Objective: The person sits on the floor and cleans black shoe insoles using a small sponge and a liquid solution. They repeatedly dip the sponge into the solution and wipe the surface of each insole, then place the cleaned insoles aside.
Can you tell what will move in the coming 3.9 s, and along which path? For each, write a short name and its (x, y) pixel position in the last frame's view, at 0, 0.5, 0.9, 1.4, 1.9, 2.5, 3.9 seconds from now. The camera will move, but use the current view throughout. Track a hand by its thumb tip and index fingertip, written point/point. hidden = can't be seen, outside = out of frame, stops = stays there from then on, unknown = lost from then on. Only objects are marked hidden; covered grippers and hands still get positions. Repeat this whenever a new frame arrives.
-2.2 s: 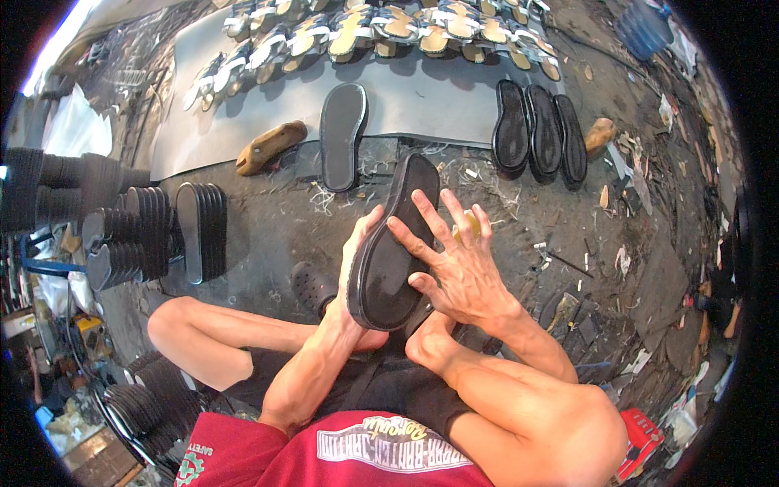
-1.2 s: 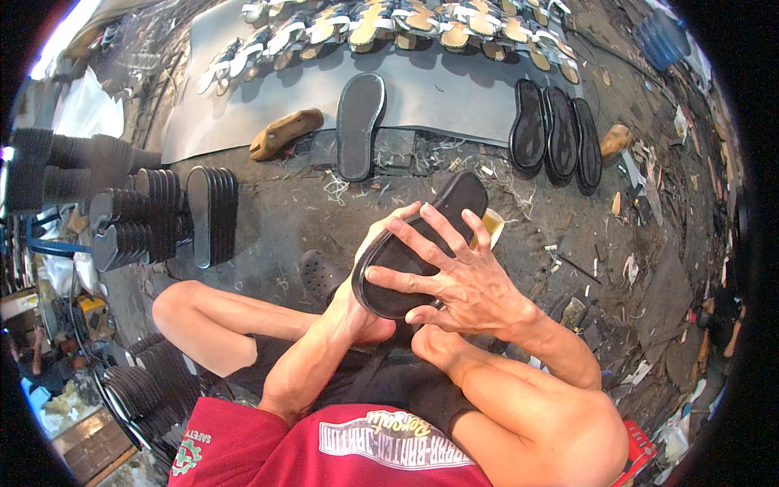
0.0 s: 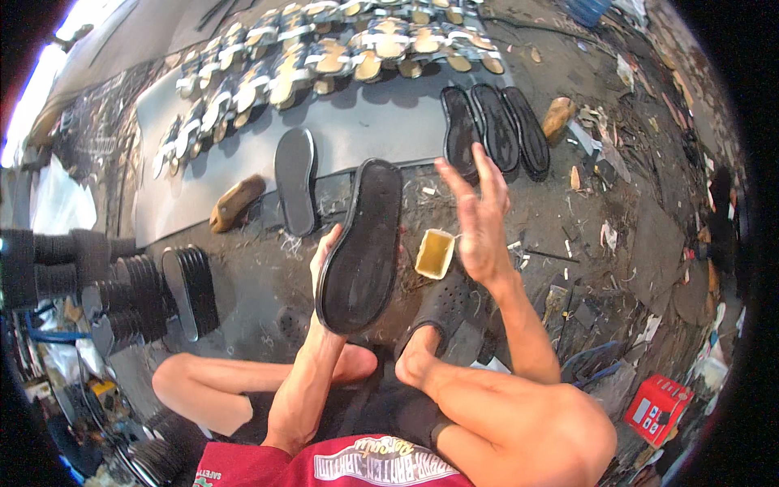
black shoe sole: (363, 247) (412, 134) (421, 137) stops
black shoe sole: (296, 180) (296, 180) (296, 180) (299, 174) (282, 240) (378, 268) (374, 298)
left hand: (336, 221)/(385, 216) (383, 120)/(390, 116) (373, 138)/(373, 123) (317, 199)/(269, 183) (279, 244)/(281, 212) (333, 276)/(373, 235) (329, 238)/(380, 230)
right hand: (459, 200)/(445, 166) (534, 237)/(525, 221) (504, 233)/(497, 219) (416, 266)/(435, 242) (483, 242)/(439, 252) (391, 266)/(395, 192) unknown

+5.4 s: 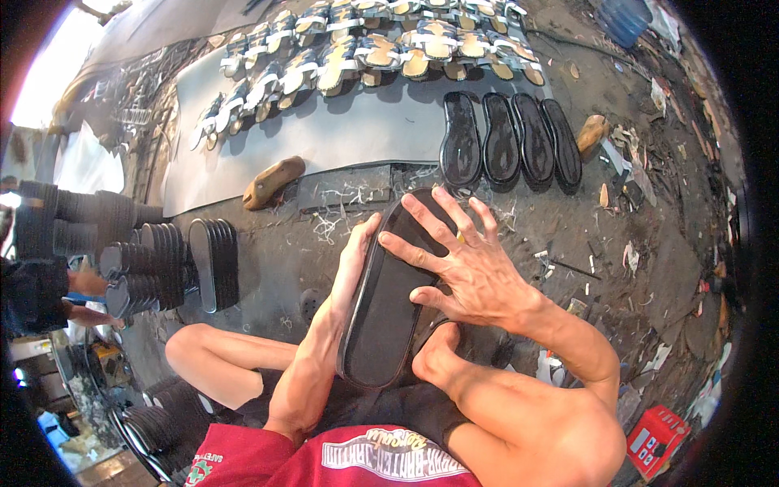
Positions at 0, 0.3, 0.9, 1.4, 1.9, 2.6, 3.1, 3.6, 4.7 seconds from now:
black shoe sole: (392, 290) (389, 287) (393, 271) (393, 263) (405, 286) (367, 292) (370, 290) (359, 253) (388, 295)
left hand: (371, 214)/(413, 216) (361, 215)/(402, 212) (358, 204)/(401, 203) (370, 202)/(416, 206) (356, 231)/(405, 212) (296, 233)/(357, 215) (294, 232)/(336, 196) (328, 282)/(332, 207) (335, 220)/(380, 198)
right hand: (406, 301)/(386, 242) (400, 323)/(375, 265) (391, 353)/(363, 295) (391, 380)/(352, 340) (407, 322)/(393, 224) (451, 263)/(470, 245) (496, 248)/(491, 220) (381, 304)/(376, 222) unknown

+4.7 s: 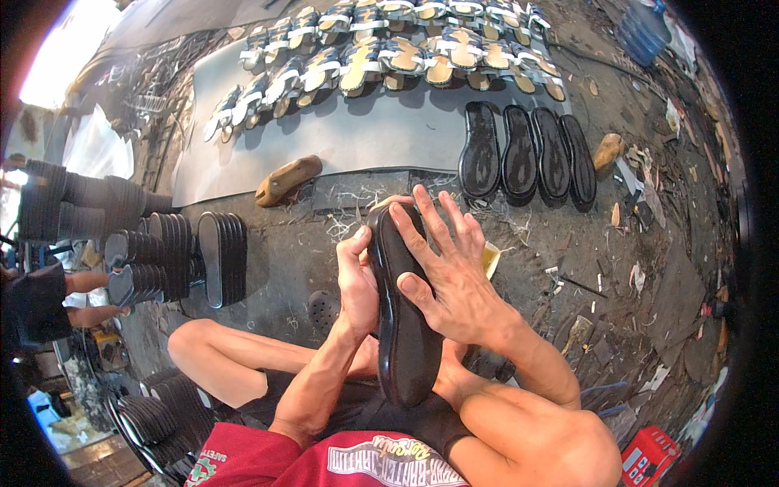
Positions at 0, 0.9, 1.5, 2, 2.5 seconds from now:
black shoe sole: (405, 304) (360, 323) (364, 308) (390, 296) (383, 270)
left hand: (357, 225)/(404, 205) (365, 212)/(409, 218) (373, 206)/(421, 203) (354, 262)/(398, 263) (354, 252)/(399, 240)

